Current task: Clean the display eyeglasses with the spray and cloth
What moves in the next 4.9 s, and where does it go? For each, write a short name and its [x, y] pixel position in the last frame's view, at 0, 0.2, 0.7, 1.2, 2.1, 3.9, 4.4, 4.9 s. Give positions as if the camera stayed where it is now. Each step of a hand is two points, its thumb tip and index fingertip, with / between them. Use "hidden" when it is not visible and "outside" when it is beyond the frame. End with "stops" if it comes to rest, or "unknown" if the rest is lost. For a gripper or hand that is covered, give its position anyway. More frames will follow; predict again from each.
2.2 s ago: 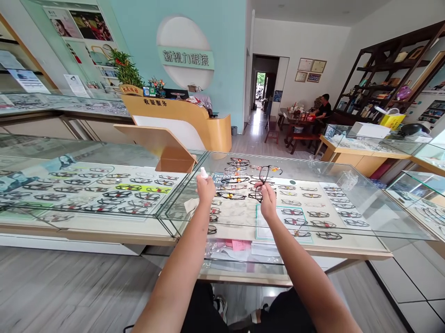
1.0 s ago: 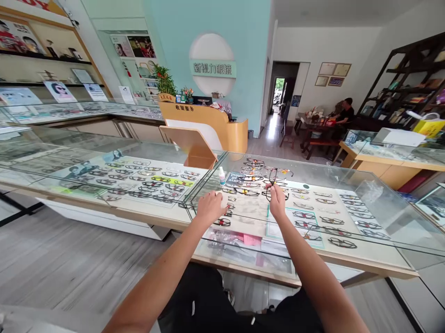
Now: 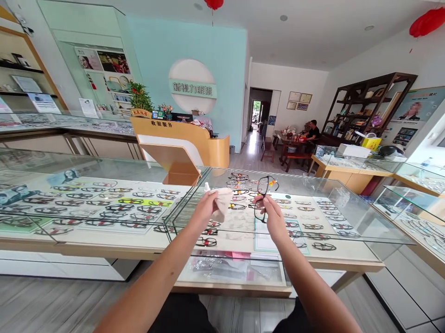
beige cleaning cloth: [222, 202] [241, 196] [253, 191] [256, 199] [245, 206] [235, 130] [220, 139] [233, 182]
black-framed eyeglasses: [262, 198] [254, 201] [252, 203] [249, 209] [246, 213] [237, 171] [229, 183] [239, 197]
left hand: [219, 191]/[217, 194] [236, 189]/[233, 190] [241, 188]/[245, 193] [250, 194]/[247, 204] [246, 202]/[244, 206] [238, 155]/[238, 163] [228, 166]/[230, 172] [240, 181]/[240, 181]
right hand: [264, 198]/[255, 201] [256, 201]/[247, 207] [252, 202]/[246, 208] [250, 207]/[244, 219] [247, 212]/[237, 223] unknown

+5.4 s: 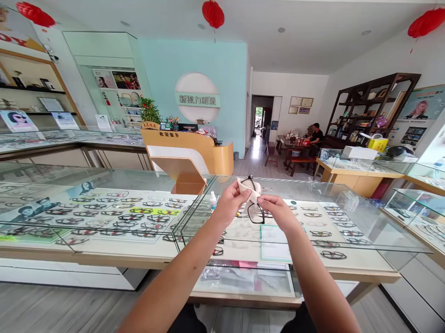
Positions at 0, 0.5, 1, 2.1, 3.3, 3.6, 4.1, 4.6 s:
beige cleaning cloth: [250, 191] [252, 187] [256, 194] [254, 197] [250, 187] [254, 181] [253, 190] [244, 198]
black-framed eyeglasses: [254, 201] [254, 199] [258, 206] [257, 214] [252, 197] [257, 189] [255, 196] [253, 207]
left hand: [252, 190]/[250, 187] [251, 179]/[252, 185] [253, 186]/[259, 189] [256, 192]/[257, 198] [249, 181]/[251, 187] [256, 185]/[257, 180] [256, 191]/[255, 187] [249, 200]/[248, 203]
right hand: [257, 199]/[256, 206] [254, 201]/[254, 203] [257, 205]/[255, 210] [258, 214]/[257, 216] [251, 196]/[250, 199] [257, 190]/[256, 191] [256, 196]/[254, 197] [253, 209]/[254, 211]

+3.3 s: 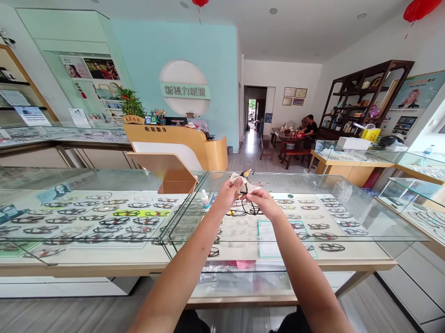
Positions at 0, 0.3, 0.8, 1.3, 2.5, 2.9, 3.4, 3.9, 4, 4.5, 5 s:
beige cleaning cloth: [244, 185] [249, 177] [249, 187] [239, 197] [254, 217] stops
black-framed eyeglasses: [248, 195] [252, 186] [250, 193] [249, 206] [253, 202] [253, 202] [253, 202] [255, 202] [253, 202] stops
left hand: [243, 178]/[246, 184] [252, 182]/[252, 176] [252, 188]/[251, 184] [244, 199]/[243, 201] [249, 207]/[255, 210] [249, 204]/[253, 204] [249, 206]/[252, 209] [257, 219]/[256, 205] [257, 217]/[255, 205] [250, 211]/[252, 212] [250, 209]/[252, 212]
right hand: [246, 195]/[245, 198] [253, 187]/[252, 189] [252, 194]/[250, 195] [249, 209]/[250, 210] [255, 202]/[254, 205] stops

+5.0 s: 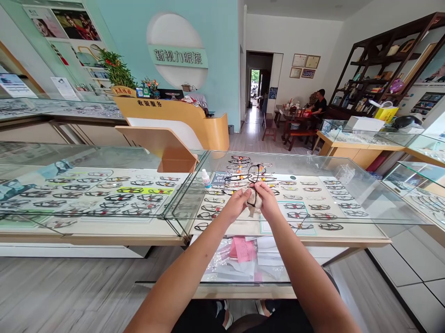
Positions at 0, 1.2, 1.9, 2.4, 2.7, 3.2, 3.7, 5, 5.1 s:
beige cleaning cloth: [252, 199] [249, 200] [249, 196] [248, 196] [247, 197] [250, 199] [250, 201] [256, 210] [256, 209]
black-framed eyeglasses: [254, 185] [251, 185] [254, 183] [256, 184] [252, 184] [257, 184] [256, 184] [273, 173] [275, 173]
right hand: [255, 184]/[255, 187] [251, 185]/[253, 190] [255, 183]/[254, 186] [257, 182]/[254, 184] [253, 185]/[250, 186] [256, 182]/[254, 184] [257, 183]/[254, 185] [277, 173]/[274, 176] [281, 172]/[277, 176]

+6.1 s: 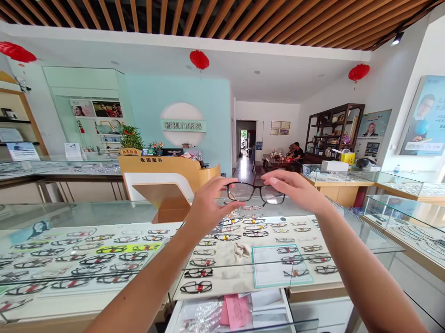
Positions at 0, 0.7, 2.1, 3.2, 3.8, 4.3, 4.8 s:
black-framed eyeglasses: [256, 192] [241, 174] [244, 177] [240, 179] [241, 180] [240, 186] [235, 211]
left hand: [246, 202]/[238, 181] [228, 184]/[215, 161] [227, 184]/[214, 168] [231, 186]/[211, 172] [232, 188]/[213, 172] [231, 194]/[215, 178] [230, 218]/[217, 207]
right hand: [268, 182]/[264, 182] [256, 182]/[270, 166] [256, 183]/[273, 170] [254, 186]/[268, 171] [255, 189]/[270, 173] [249, 196]/[266, 178] [243, 219]/[253, 203]

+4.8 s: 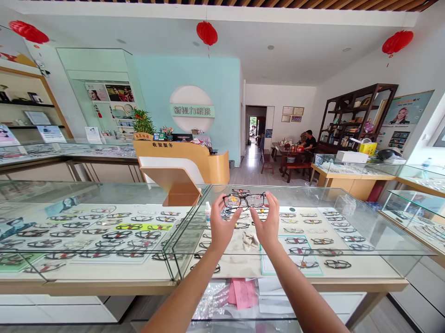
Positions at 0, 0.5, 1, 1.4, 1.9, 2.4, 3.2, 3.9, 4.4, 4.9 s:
black-framed eyeglasses: [245, 201] [240, 212] [242, 214] [243, 215] [249, 219] [249, 222] [254, 212] [261, 193] [265, 198] [264, 197]
left hand: [240, 208]/[225, 195] [236, 217]/[221, 206] [239, 219]/[225, 207] [240, 220]/[226, 207] [244, 224]/[234, 209] [247, 226]/[239, 208] [254, 218]/[254, 219] [257, 193]/[256, 193] [261, 198]/[262, 198] [261, 197]/[261, 196]
right hand: [253, 210]/[265, 193] [256, 217]/[260, 205] [261, 211]/[257, 208] [262, 211]/[256, 209] [253, 220]/[251, 219] [252, 222]/[252, 225] [256, 217]/[253, 215] [249, 222]/[256, 237] [247, 223]/[253, 237] [247, 222]/[252, 238]

